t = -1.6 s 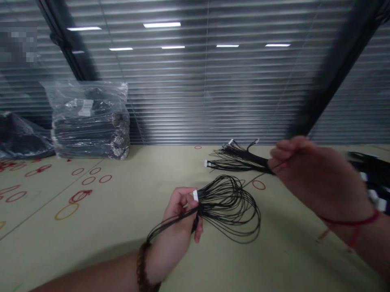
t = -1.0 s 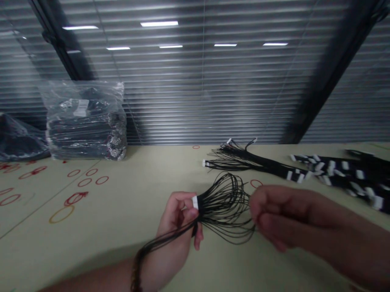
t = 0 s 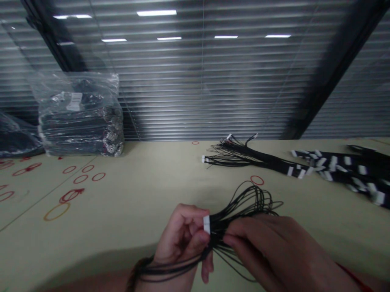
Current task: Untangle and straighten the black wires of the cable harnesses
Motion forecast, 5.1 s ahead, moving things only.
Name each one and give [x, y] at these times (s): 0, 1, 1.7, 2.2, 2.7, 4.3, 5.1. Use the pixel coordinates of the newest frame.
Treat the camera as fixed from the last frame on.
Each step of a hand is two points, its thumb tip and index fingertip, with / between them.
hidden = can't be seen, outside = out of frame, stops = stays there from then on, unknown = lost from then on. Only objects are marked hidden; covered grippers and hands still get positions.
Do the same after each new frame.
black wire harness with white connectors: [230, 219] [233, 222] [235, 222] [232, 234] [335, 158] hidden hidden
left hand: [204, 231]/[206, 217] [209, 238]/[212, 222] [211, 239]/[214, 224] [213, 228]/[216, 223] unknown
right hand: [231, 234]/[229, 239] [232, 238]/[236, 255] [230, 241]/[227, 252] [241, 240]/[228, 217] outside/[331, 136] unknown

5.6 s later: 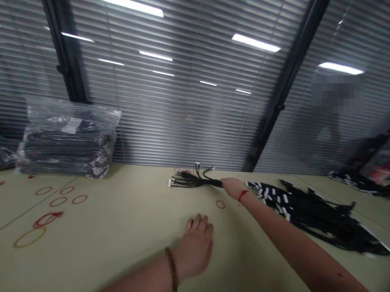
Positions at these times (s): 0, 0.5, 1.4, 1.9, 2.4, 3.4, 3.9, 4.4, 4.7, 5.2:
black wire harness with white connectors: [207, 182] [214, 182] [242, 180] [271, 179] [277, 177] [236, 215] [233, 215] [235, 217] [234, 218] [228, 219]
left hand: [210, 241]/[214, 228] [209, 240]/[214, 229] [207, 195]/[216, 190] [190, 164]/[193, 152] [207, 196]/[203, 195] [228, 183]/[225, 189] [238, 205]/[230, 191] [228, 192]/[225, 207] [221, 187]/[223, 192] [226, 186]/[231, 189]
right hand: [221, 189]/[222, 185] [224, 171]/[225, 168] unknown

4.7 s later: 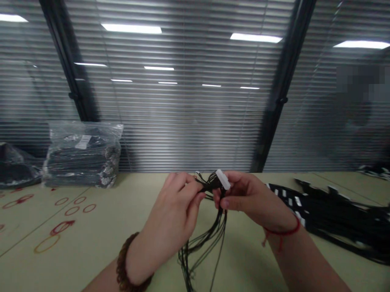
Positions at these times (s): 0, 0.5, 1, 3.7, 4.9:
black wire harness with white connectors: [213, 225] [207, 227] [193, 229] [197, 160] [180, 209]
left hand: [200, 193]/[204, 198] [206, 192]/[212, 194] [203, 188]/[203, 161] [131, 153]/[135, 150] [150, 160]/[149, 169]
right hand: [219, 208]/[216, 194] [211, 191]/[206, 190] [194, 204]/[191, 227] unknown

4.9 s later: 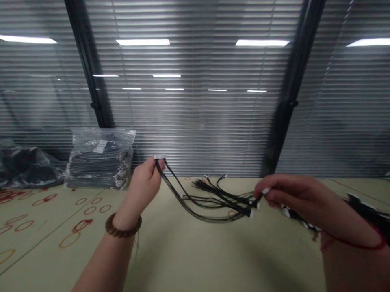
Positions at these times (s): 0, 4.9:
black wire harness with white connectors: [195, 209] [244, 231]
left hand: [165, 163]/[164, 171] [227, 277]/[214, 221]
right hand: [254, 192]/[251, 196] [239, 186]/[242, 196]

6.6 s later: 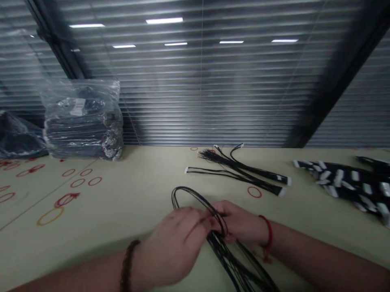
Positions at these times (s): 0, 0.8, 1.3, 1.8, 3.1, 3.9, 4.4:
black wire harness with white connectors: [222, 243] [217, 237] [212, 237] [214, 225] [214, 237] [216, 232] [216, 234]
left hand: [199, 238]/[211, 235] [207, 227]/[210, 230] [207, 219]/[208, 220] [199, 207]/[200, 200] [211, 227]/[211, 218] [209, 217]/[212, 213] [210, 219]/[212, 216]
right hand: [199, 221]/[204, 231] [204, 216]/[215, 224] [202, 216]/[204, 219] [277, 257]/[260, 270] [221, 233]/[224, 247] [286, 177]/[297, 197] [265, 187]/[262, 201]

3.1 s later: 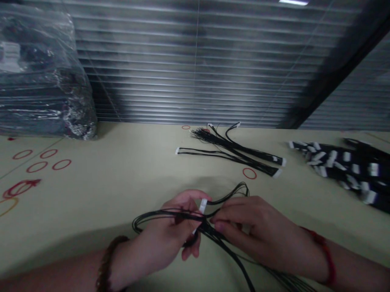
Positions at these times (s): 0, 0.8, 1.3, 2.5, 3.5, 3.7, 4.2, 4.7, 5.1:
black wire harness with white connectors: [210, 227] [214, 226] [214, 228] [211, 237] [210, 230] [209, 231] [213, 227] [215, 230] [213, 236]
left hand: [206, 217]/[207, 205] [205, 207]/[207, 200] [207, 210]/[207, 203] [216, 225]/[212, 219] [207, 219]/[207, 210] [208, 221]/[209, 213] [206, 212]/[206, 205] [209, 215]/[206, 212] [215, 217]/[212, 220]
right hand: [218, 222]/[220, 236] [324, 162]/[314, 184] [284, 175]/[272, 190] [228, 226]/[226, 234] [233, 239]/[235, 253] [218, 237]/[220, 253] [302, 162]/[292, 179] [254, 198]/[263, 216] [236, 223]/[232, 237]

